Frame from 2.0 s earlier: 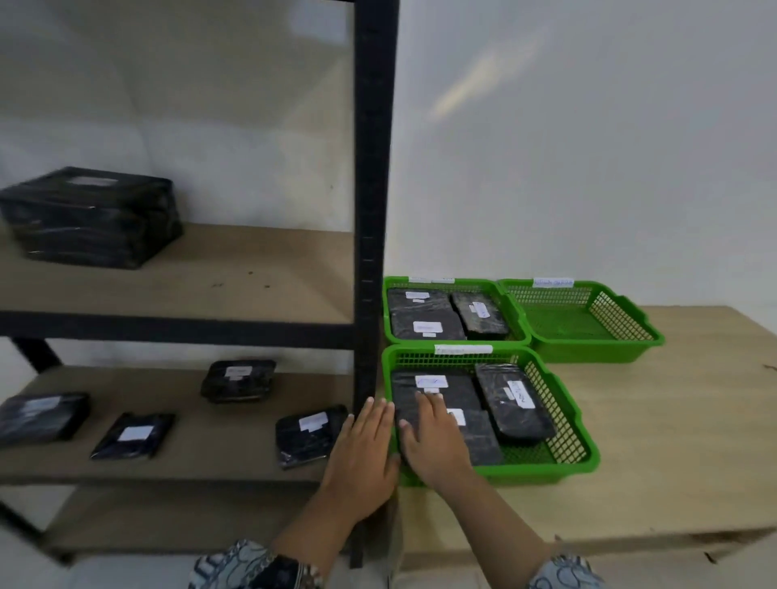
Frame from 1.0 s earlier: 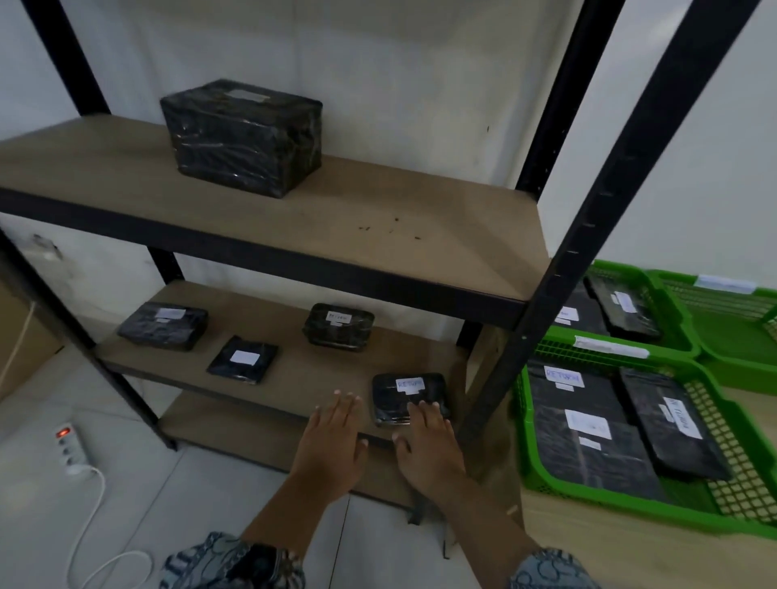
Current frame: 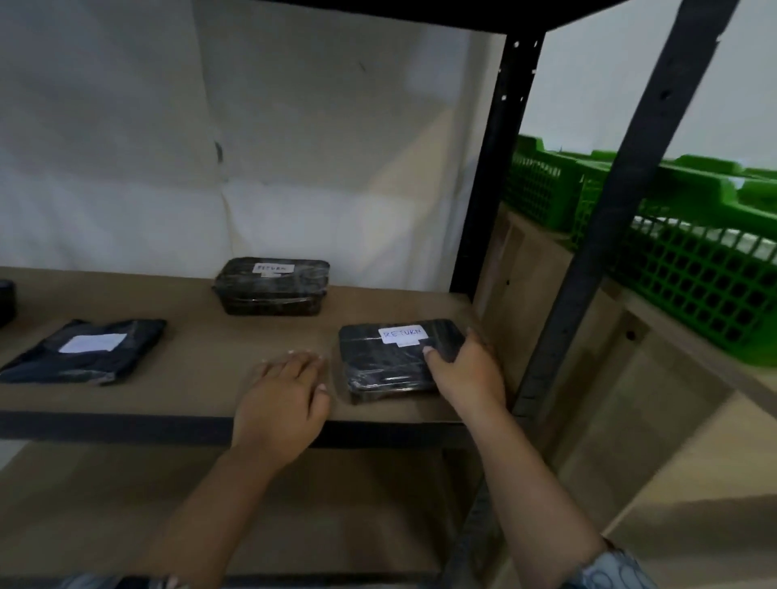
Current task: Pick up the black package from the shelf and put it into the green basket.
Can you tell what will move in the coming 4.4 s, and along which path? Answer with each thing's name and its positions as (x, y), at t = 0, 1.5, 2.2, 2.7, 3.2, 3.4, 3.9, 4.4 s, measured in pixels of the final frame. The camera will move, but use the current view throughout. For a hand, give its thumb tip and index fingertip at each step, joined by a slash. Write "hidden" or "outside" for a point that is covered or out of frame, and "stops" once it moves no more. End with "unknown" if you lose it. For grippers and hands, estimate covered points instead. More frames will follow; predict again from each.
flat black wrapped package with RETURN label: (398, 357) (398, 352) (572, 400) outside outside outside outside (755, 189)
left hand: (320, 382)/(317, 363) (319, 385)/(315, 360) (296, 431)/(328, 374) outside outside outside outside (745, 173)/(707, 145)
right hand: (428, 344)/(463, 330) (418, 349)/(456, 324) (725, 337)/(733, 309) unknown

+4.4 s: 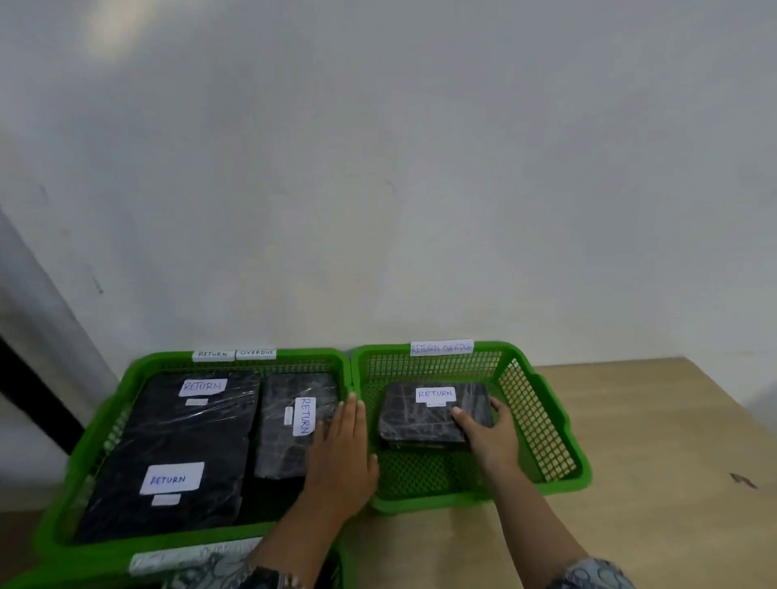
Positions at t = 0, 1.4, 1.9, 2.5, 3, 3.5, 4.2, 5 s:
flat black wrapped package with RETURN label: (435, 414) (416, 405) stops
left hand: (374, 441)/(357, 391) (312, 482)/(292, 420) outside unknown
right hand: (453, 410)/(488, 398) (374, 441)/(369, 431) outside unknown

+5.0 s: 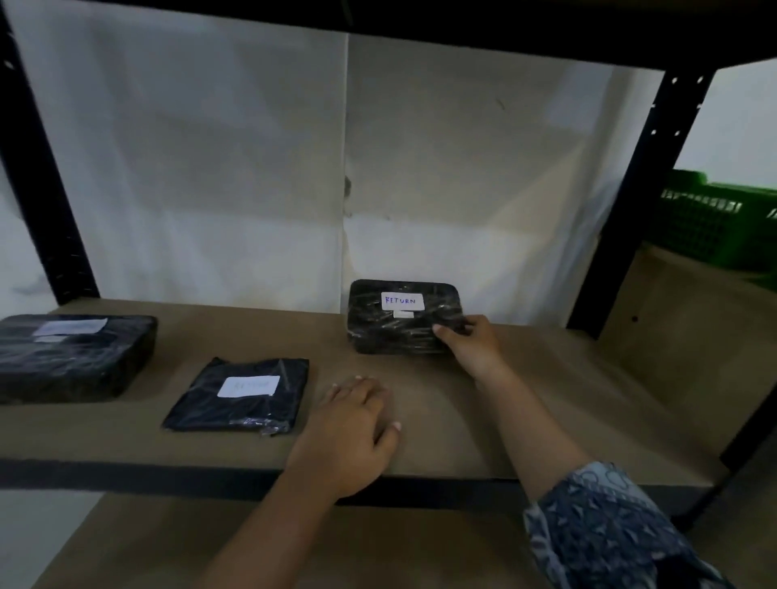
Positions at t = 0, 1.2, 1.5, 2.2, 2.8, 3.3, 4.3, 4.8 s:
black wrapped tub with RETURN label: (404, 317) (427, 329) (442, 329) (703, 193) hidden hidden outside outside
left hand: (397, 421)/(392, 378) (401, 413)/(393, 376) (392, 431)/(379, 419) (506, 395)/(462, 391) unknown
right hand: (434, 324)/(453, 321) (470, 326)/(480, 324) (491, 325)/(494, 329) outside unknown

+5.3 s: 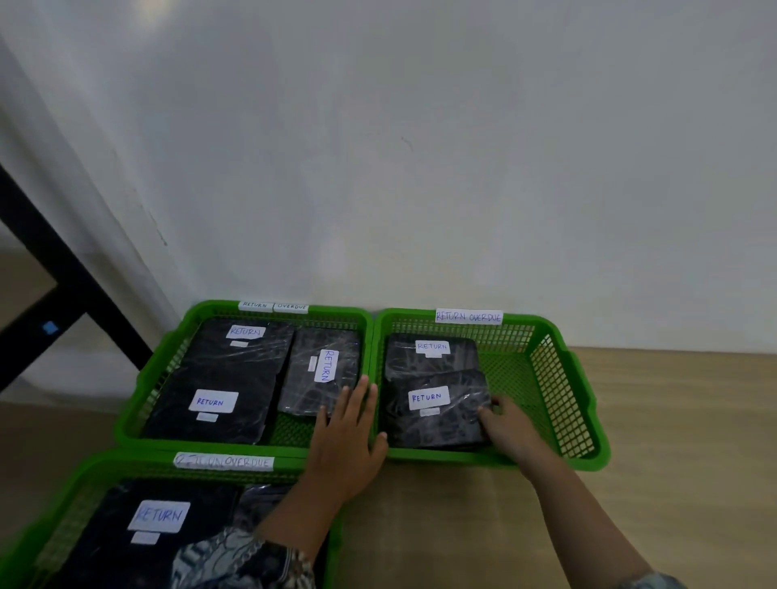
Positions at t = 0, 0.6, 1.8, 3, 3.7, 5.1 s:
black wrapped tub with RETURN label: (437, 410) (434, 418) outside hidden hidden hidden
left hand: (385, 429)/(370, 378) (386, 424)/(371, 379) outside outside outside outside
right hand: (479, 405)/(484, 401) (472, 417)/(496, 397) outside outside outside outside

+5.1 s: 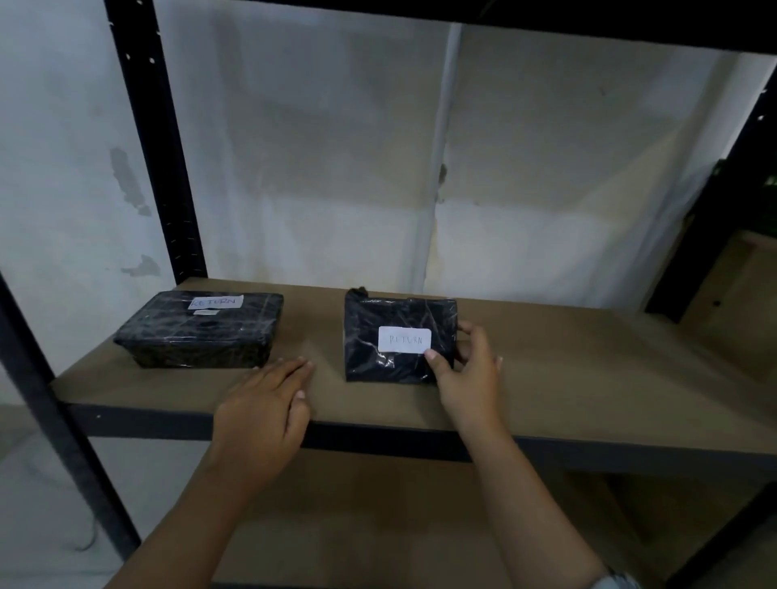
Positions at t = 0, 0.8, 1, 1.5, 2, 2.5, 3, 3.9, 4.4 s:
black wrapped box with RETURN label: (203, 328) (203, 328) (203, 328) (203, 328) (215, 324) (215, 308) (223, 312) (319, 307) (632, 195)
small flat black pouch with white label: (401, 339) (407, 332) (406, 341) (420, 340) stops
left hand: (297, 390)/(304, 370) (296, 390)/(304, 371) (297, 390)/(304, 373) (187, 395)/(205, 372) (153, 374)/(152, 360) (152, 381)/(162, 363) (151, 380)/(163, 372) (193, 335)/(192, 343) (417, 175)/(374, 208)
right hand: (425, 351)/(448, 324) (440, 350)/(467, 317) (440, 345)/(455, 327) (342, 343)/(357, 333) (233, 307)/(280, 315) (234, 327)/(273, 289) (246, 340)/(281, 275) (386, 285)/(393, 272) outside/(760, 141)

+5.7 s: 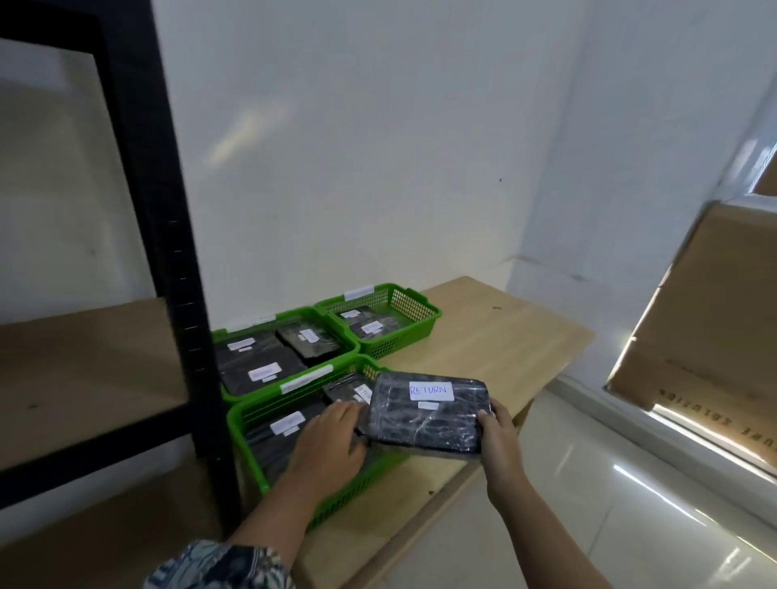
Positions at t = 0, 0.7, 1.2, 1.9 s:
black wrapped box with RETURN label: (429, 413) (419, 298) (407, 291) (400, 305)
left hand: (362, 432)/(364, 398) (386, 326)/(384, 313) (362, 329)/(346, 312) (357, 336)/(339, 325)
right hand: (483, 413)/(480, 395) (451, 294)/(453, 290) (424, 293)/(434, 295) (402, 312)/(405, 319)

